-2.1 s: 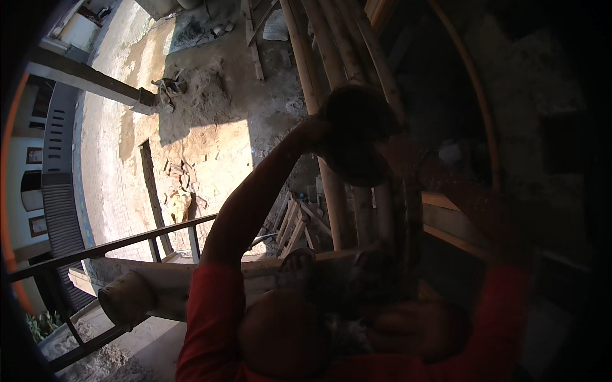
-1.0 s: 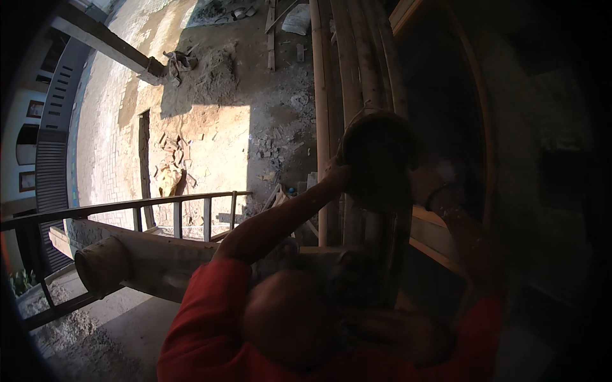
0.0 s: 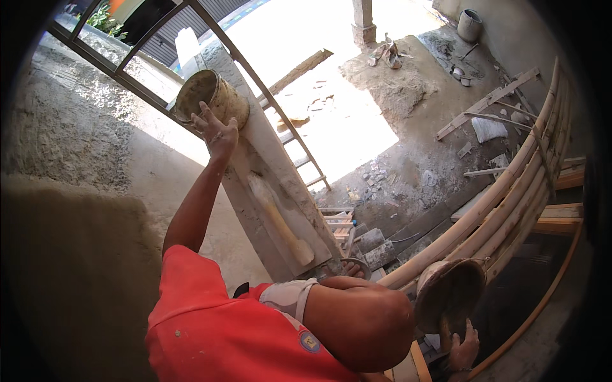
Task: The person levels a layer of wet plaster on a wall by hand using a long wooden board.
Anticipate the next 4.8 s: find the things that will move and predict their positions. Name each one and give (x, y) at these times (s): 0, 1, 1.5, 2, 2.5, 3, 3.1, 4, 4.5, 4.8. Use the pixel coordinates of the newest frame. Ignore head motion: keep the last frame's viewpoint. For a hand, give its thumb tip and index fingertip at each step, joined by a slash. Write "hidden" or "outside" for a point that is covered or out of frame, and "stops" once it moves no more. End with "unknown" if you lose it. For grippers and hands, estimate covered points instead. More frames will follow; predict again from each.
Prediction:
pale stained water bucket: (212, 103) (261, 96) (461, 242) (477, 326) (476, 331) (473, 328) (473, 326) (468, 326) (474, 293) (468, 224)
left hand: (232, 120)/(202, 105) (241, 119)/(233, 114) (404, 249)/(415, 239) (453, 315)/(467, 316) (458, 326)/(473, 324) (460, 324)/(474, 322) (459, 321)/(473, 321) (454, 321)/(469, 324) (451, 290)/(463, 284) (428, 225)/(426, 210)
right hand: (457, 337)/(470, 319) (462, 341)/(475, 326) (440, 374)/(454, 364) (408, 379)/(421, 373) (400, 373)/(414, 367) (397, 369)/(409, 363) (396, 368)/(409, 363) (391, 364)/(403, 358) (412, 365)/(425, 360) (448, 347)/(460, 340)

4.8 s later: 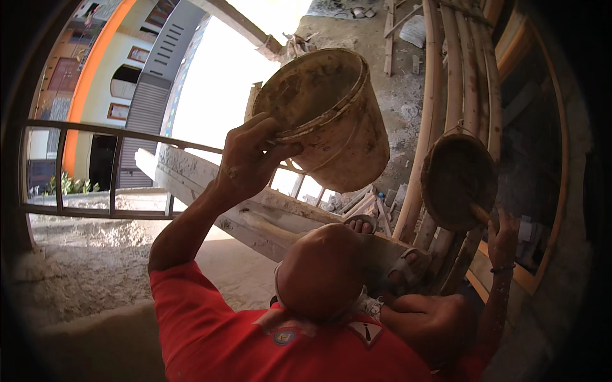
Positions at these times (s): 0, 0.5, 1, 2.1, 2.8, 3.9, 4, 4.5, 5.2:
pale stained water bucket: (323, 119) (194, 169) (189, 190) hidden hidden hidden hidden hidden hidden
wooden-handled trowel: (479, 213) (479, 213) (479, 213) (477, 171) (454, 203) (456, 192) (462, 197) (479, 178) (457, 197)
left hand: (293, 150)/(280, 144) (188, 177)/(186, 184) (185, 197)/(184, 200) (431, 166)/(429, 150) (429, 170)/(428, 153) (431, 166)/(432, 140) stops
right hand: (495, 224)/(501, 209) (501, 219)/(506, 204) (496, 218)/(500, 199) (478, 183)/(482, 182) (449, 212)/(451, 211) (458, 211)/(458, 209) (464, 207)/(464, 206) (482, 189)/(483, 187) (459, 205)/(458, 208)

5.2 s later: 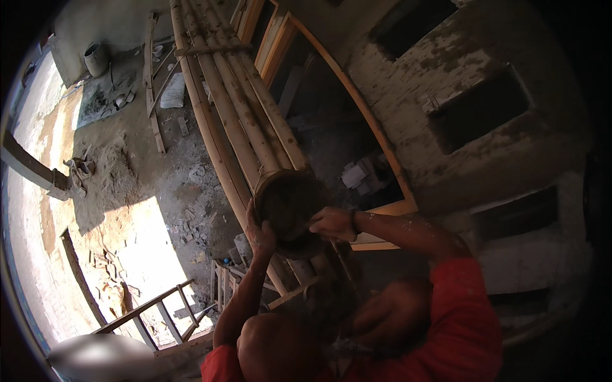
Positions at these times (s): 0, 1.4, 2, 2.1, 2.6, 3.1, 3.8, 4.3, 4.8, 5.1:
wooden-handled trowel: (306, 227) (298, 206) (302, 189) (302, 186) (305, 212) (305, 179) (299, 221) (301, 202) (303, 190) (299, 201)
right hand: (314, 232)/(313, 233) (312, 208)/(312, 205) (324, 206)/(323, 199) (325, 203)/(324, 198) (325, 227)/(321, 222) (314, 192)/(316, 189) (303, 236)/(302, 234) (311, 212)/(312, 209) (316, 203)/(318, 198) (313, 209)/(314, 204)

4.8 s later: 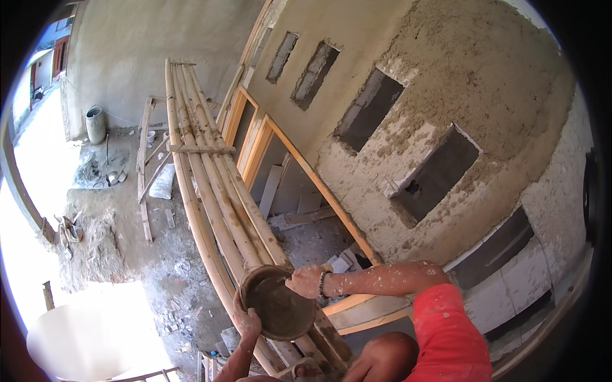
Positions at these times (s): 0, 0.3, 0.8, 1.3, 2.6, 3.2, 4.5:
wooden-handled trowel: (283, 281) (282, 292) (287, 308) (281, 300) (300, 282) (289, 278) (298, 309)
right hand: (296, 290)/(297, 287) (295, 297)/(295, 293) (296, 313)/(295, 314) (293, 306)/(291, 303) (305, 289)/(303, 283) (300, 287)/(300, 284) (306, 312)/(302, 309)

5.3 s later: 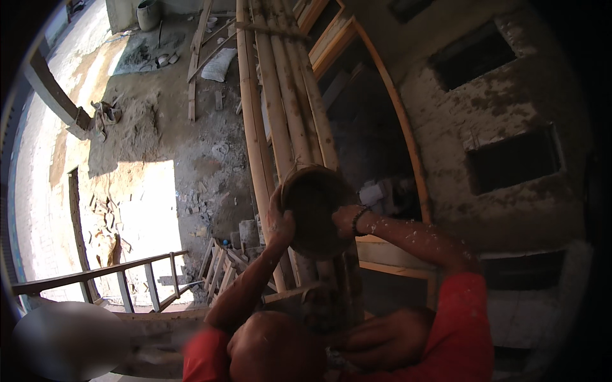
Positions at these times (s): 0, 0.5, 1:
wooden-handled trowel: (334, 221) (340, 198) (333, 226)
right hand: (342, 231)/(343, 227) (343, 213)/(345, 206) (344, 234)/(342, 228)

